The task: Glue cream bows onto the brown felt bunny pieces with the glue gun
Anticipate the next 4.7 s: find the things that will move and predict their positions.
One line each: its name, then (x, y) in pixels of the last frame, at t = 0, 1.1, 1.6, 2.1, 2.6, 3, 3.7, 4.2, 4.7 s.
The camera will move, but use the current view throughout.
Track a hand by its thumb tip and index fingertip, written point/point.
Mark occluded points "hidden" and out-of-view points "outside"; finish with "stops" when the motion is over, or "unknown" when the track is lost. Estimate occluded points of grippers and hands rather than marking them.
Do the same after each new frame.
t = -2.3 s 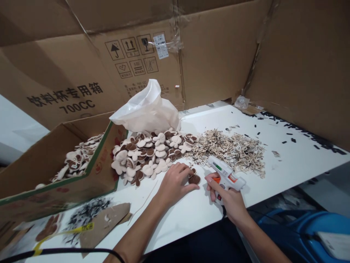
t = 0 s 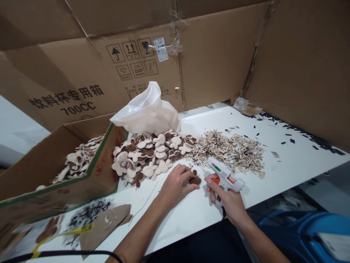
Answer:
brown felt bunny with cream bow: (195, 179) (201, 181) (201, 183) (201, 184) (201, 181) (200, 181) (198, 180) (200, 177) (184, 161)
left hand: (200, 187)/(196, 181) (206, 193)/(201, 177) (197, 181)/(200, 180) (198, 182)/(199, 182) (196, 177)/(196, 173) (201, 180)/(200, 183) (199, 177)/(198, 181) (201, 179)/(201, 178) (185, 164)/(182, 163)
right hand: (209, 177)/(208, 184) (206, 180)/(205, 179) (205, 181)/(203, 181) (205, 181)/(203, 183) (206, 179)/(203, 180) (205, 181)/(205, 184) (204, 182)/(204, 180) (206, 179)/(207, 178) (210, 180)/(207, 192)

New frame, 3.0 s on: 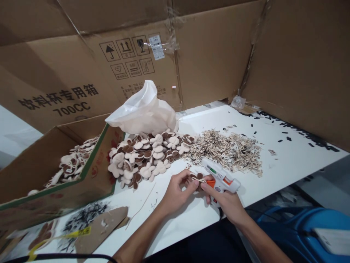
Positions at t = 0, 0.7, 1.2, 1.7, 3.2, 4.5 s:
white hot glue gun: (220, 178) (219, 177) (223, 175) (220, 178) (214, 185) (215, 184)
brown felt bunny with cream bow: (199, 182) (197, 181) (198, 178) (182, 162) stops
left hand: (199, 181)/(198, 184) (197, 178)/(196, 182) (199, 181)/(199, 178) (183, 165)/(180, 164) stops
right hand: (203, 182)/(204, 185) (202, 183)/(203, 181) (205, 179)/(205, 178) (209, 180)/(206, 193) (203, 190)/(203, 202) (203, 190)/(203, 201)

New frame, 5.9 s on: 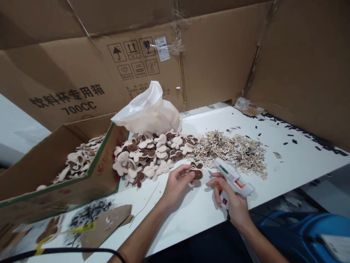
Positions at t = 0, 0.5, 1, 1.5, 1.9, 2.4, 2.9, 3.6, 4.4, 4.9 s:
brown felt bunny with cream bow: (197, 172) (206, 183) (210, 182) stops
left hand: (196, 173)/(195, 170) (205, 184)/(202, 178) (193, 174)/(194, 174) (189, 174)/(192, 170) (193, 176)/(198, 172) (192, 174)/(197, 172) (165, 170)/(168, 169) (105, 204)/(113, 189) (189, 171)/(191, 170) (189, 171)/(191, 172)

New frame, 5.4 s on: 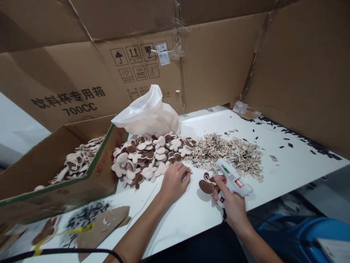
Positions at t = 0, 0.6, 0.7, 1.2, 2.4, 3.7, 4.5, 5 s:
small cream tag: (190, 172) (196, 175) (196, 175) (196, 174) (205, 189) (203, 184) (206, 187) (208, 189)
left hand: (189, 173)/(191, 175) (197, 173)/(194, 177) (197, 174)/(195, 177) (197, 175)/(195, 175) (206, 189)/(205, 189) (204, 183)/(202, 184) (206, 186)/(202, 180) (209, 187)/(205, 189)

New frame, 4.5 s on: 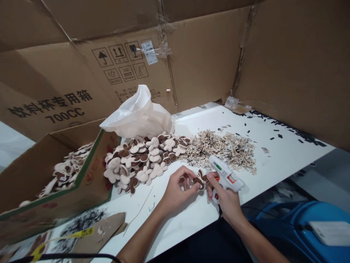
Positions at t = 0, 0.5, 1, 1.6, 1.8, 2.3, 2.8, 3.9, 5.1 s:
white hot glue gun: (224, 176) (225, 176) (224, 175) (224, 176) (224, 176) (221, 176) (220, 175) (222, 177) (213, 184)
brown felt bunny with cream bow: (200, 180) (199, 182) (199, 182) (199, 182) (199, 182) (196, 176) (201, 176) (194, 169) (186, 162)
left hand: (200, 185)/(196, 179) (203, 186)/(200, 188) (205, 188)/(202, 192) (202, 187)/(202, 190) (204, 189)/(201, 190) (198, 178)/(196, 174) (199, 181)/(199, 179) (190, 172)/(189, 167) (182, 169)/(181, 165)
right hand: (210, 173)/(208, 178) (210, 175)/(207, 180) (208, 175)/(206, 179) (209, 174)/(207, 180) (208, 174)/(207, 180) (208, 174)/(206, 181) (203, 178)/(208, 192) (207, 177)/(204, 184) (201, 186)/(199, 203)

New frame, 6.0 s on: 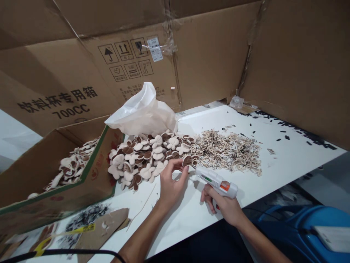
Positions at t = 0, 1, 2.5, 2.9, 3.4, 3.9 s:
white hot glue gun: (217, 184) (219, 184) (226, 177) stops
brown felt bunny with cream bow: (189, 160) (190, 160) (203, 175) stops
left hand: (187, 168)/(185, 163) (188, 167)/(185, 158) (203, 179)/(204, 178) (201, 177)/(200, 181) stops
right hand: (204, 187)/(204, 201) (206, 185)/(201, 197) (207, 180)/(213, 195) (208, 179)/(213, 197) (208, 178)/(214, 198) (208, 177)/(214, 195)

